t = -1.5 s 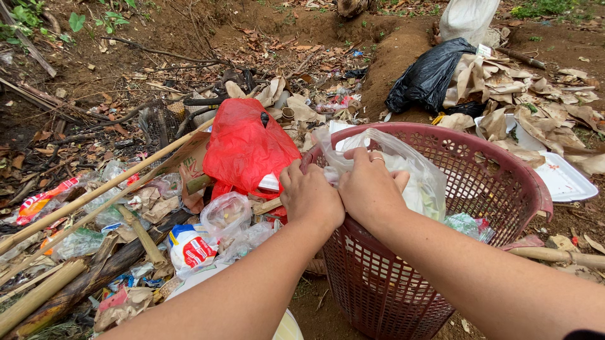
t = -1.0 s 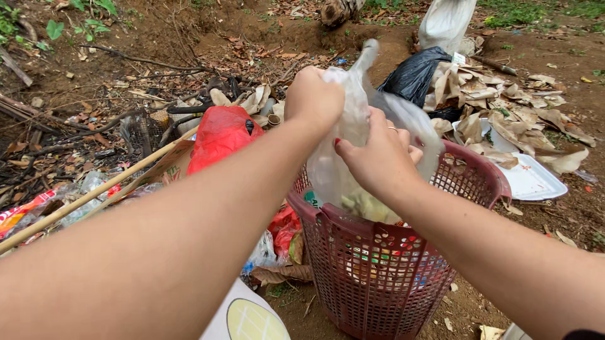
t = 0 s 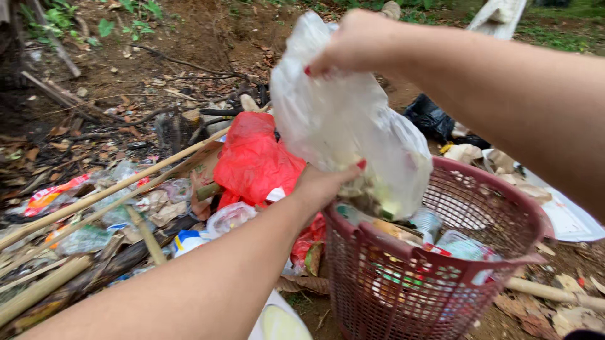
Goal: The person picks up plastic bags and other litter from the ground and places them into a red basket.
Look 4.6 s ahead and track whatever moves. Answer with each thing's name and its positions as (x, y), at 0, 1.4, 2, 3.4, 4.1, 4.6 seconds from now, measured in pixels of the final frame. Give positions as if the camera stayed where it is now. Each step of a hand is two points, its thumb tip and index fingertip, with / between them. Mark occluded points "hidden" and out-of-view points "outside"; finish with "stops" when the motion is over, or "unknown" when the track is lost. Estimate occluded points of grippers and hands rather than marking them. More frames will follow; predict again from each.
translucent white plastic bag: (350, 127) (156, 192) (160, 217) (180, 185) (182, 139) (150, 158)
vegetable peels and scraps: (369, 189) (189, 251) outside stops
left hand: (363, 172)/(346, 159) (114, 145)/(117, 144) (160, 140)/(170, 142) (128, 140)/(126, 141) (160, 125)/(165, 125) (237, 151)/(193, 149)
right hand: (315, 76)/(336, 76) (217, 140)/(231, 141) (155, 154)/(163, 156) (249, 154)/(251, 158) (236, 122)/(242, 115) (264, 158)/(275, 116)

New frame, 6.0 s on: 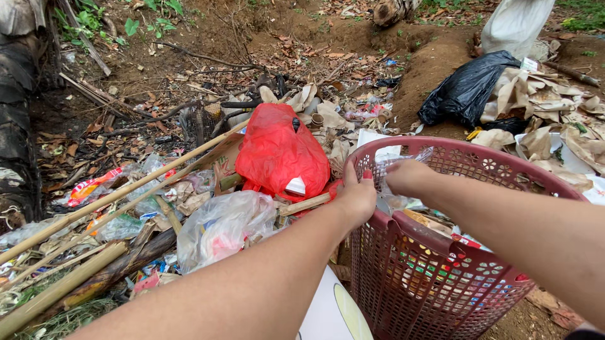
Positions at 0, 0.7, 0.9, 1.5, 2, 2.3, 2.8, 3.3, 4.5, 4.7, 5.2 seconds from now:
plastic water cup with teal lid: (392, 194) (390, 133) (366, 111) (303, 115) (250, 133) (240, 149) (250, 172) (268, 198) (232, 198) (245, 206) (260, 214)
left hand: (365, 172)/(347, 160) (358, 159)/(338, 161) (380, 143)/(331, 114) (317, 145)/(303, 100) (276, 160)/(227, 111) (263, 177)/(219, 124) (269, 190)/(244, 150) (281, 216)/(268, 180) (239, 218)/(224, 193) (244, 222)/(229, 189) (240, 218)/(254, 196)
right hand: (385, 189)/(377, 179) (384, 168)/(405, 116) (360, 148)/(383, 97) (298, 145)/(323, 107) (290, 171)/(284, 120) (281, 159)/(258, 126) (277, 173)/(258, 158) (274, 189)/(278, 179) (279, 209)/(283, 205) (281, 222)/(289, 219) (288, 235)/(295, 237)

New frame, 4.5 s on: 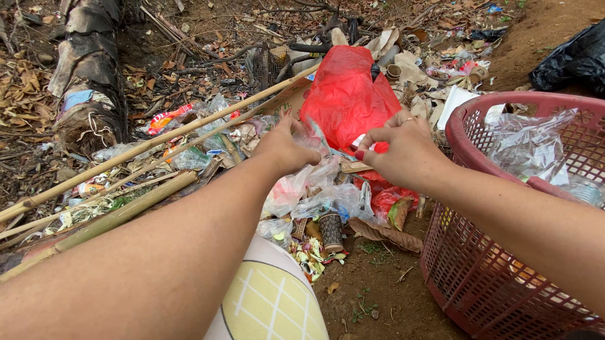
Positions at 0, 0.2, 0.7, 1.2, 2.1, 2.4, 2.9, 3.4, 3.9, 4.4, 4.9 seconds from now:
plastic water cup with teal lid: (310, 142) (324, 151) (337, 162) (342, 163) hidden hidden hidden hidden hidden hidden hidden
brown scrap of wrapper: hidden hidden hidden hidden hidden hidden hidden hidden (497, 164) (441, 48) hidden
left hand: (317, 162)/(301, 137) (323, 166)/(309, 132) (317, 163)/(333, 143) (320, 164)/(340, 143) (342, 132)/(318, 72) (374, 125)/(353, 90) (420, 133)/(405, 105) (426, 140)/(412, 111) (437, 136)/(418, 116) (398, 136)/(385, 145) (436, 145)/(413, 134)
right hand: (360, 158)/(364, 155) (358, 173)/(365, 171) (361, 187)/(366, 191) (359, 185)/(363, 188) (357, 150)/(350, 154) (394, 125)/(391, 131) (500, 121)/(515, 124) (476, 174)/(468, 164) (486, 148)/(487, 145) (433, 9)/(436, 12) (499, 78)/(500, 83)

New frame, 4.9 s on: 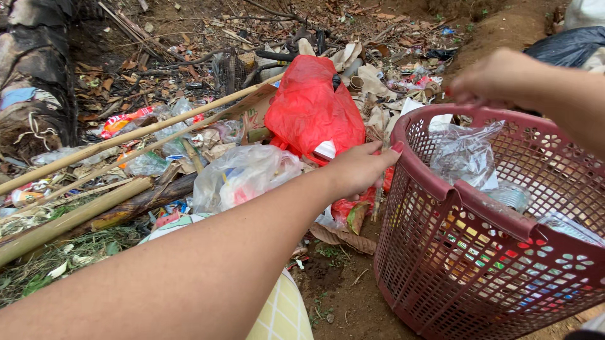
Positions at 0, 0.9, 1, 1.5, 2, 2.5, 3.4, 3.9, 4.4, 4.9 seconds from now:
crumpled clear plastic bag: (465, 154) (346, 31) (280, 52) hidden hidden hidden hidden hidden hidden hidden
left hand: (397, 155)/(377, 144) (409, 142)/(407, 144) (411, 142)/(407, 144) (414, 142)/(412, 151) (412, 145)/(410, 154) (412, 145)/(411, 157) (412, 146)/(410, 157) (413, 145)/(412, 154) (410, 143)/(410, 153) (406, 145)/(406, 156)
right hand: (454, 95)/(455, 100) (407, 32)/(408, 35) (408, 54)/(406, 38) (452, 174)/(450, 176) (446, 178)/(448, 182) (441, 182)/(432, 178) (445, 190)/(442, 184) (438, 179)/(410, 174) (414, 191)/(417, 189) (410, 189)/(424, 189)

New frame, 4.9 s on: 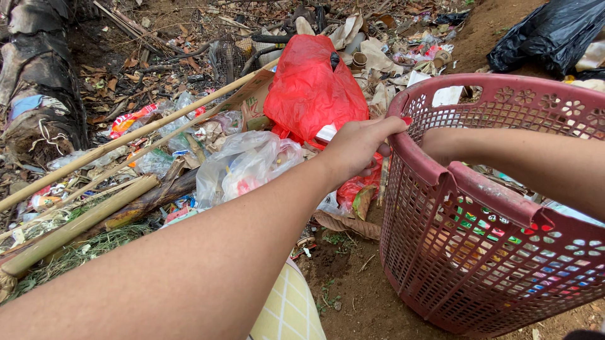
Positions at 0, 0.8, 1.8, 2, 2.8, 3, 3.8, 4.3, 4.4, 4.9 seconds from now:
red plastic basket: (492, 203) (505, 205) (496, 204) (505, 205) (517, 206) (515, 203) stops
lime green wrapper: (475, 160) (475, 160) (445, 164) (442, 149) hidden hidden hidden hidden hidden hidden
clear plastic tray: (572, 211) (572, 211) (572, 211) (572, 211) (572, 211) (572, 211) outside (397, 79) (381, 82) (307, 153)
left hand: (399, 123)/(403, 135) (404, 122)/(407, 132) (394, 125)/(395, 141) (390, 123)/(390, 143) (379, 110)/(384, 118) (380, 105)/(385, 109) (367, 105)/(367, 112) (366, 111)/(371, 117) (366, 109)/(374, 114) (392, 104)/(393, 122)
right hand: (414, 168)/(429, 168) (406, 22)/(418, 31) (458, 163)/(457, 158) (467, 142)/(469, 138) (505, 56)/(503, 64) (542, 151)/(536, 149) (551, 130)/(549, 126) (431, 53)/(430, 20) (434, 64)/(425, 30) (474, 145)/(470, 146)

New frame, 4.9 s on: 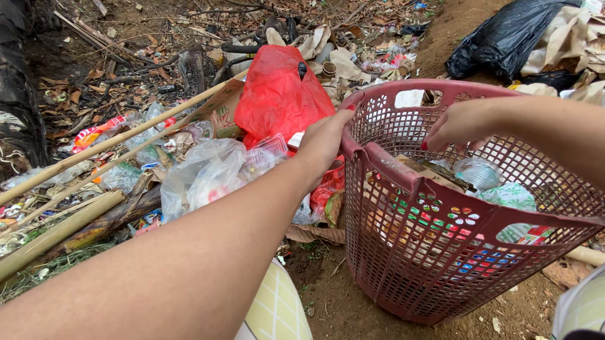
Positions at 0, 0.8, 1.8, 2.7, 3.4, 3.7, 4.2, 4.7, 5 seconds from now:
red snack wrapper: hidden hidden hidden (316, 35) (253, 149) stops
pale green and white wrapper: (508, 198) (508, 198) (508, 198) (508, 198) (524, 231) (500, 182) (287, 32) (137, 236) (137, 236)
right hand: (429, 148)/(428, 148) (439, 187)/(446, 185) (493, 210)/(503, 207) (383, 56)/(385, 51) (523, 212)/(532, 207) (511, 169)/(527, 161) (361, 69)/(362, 40) (476, 104)/(477, 106) (481, 168)/(490, 172)

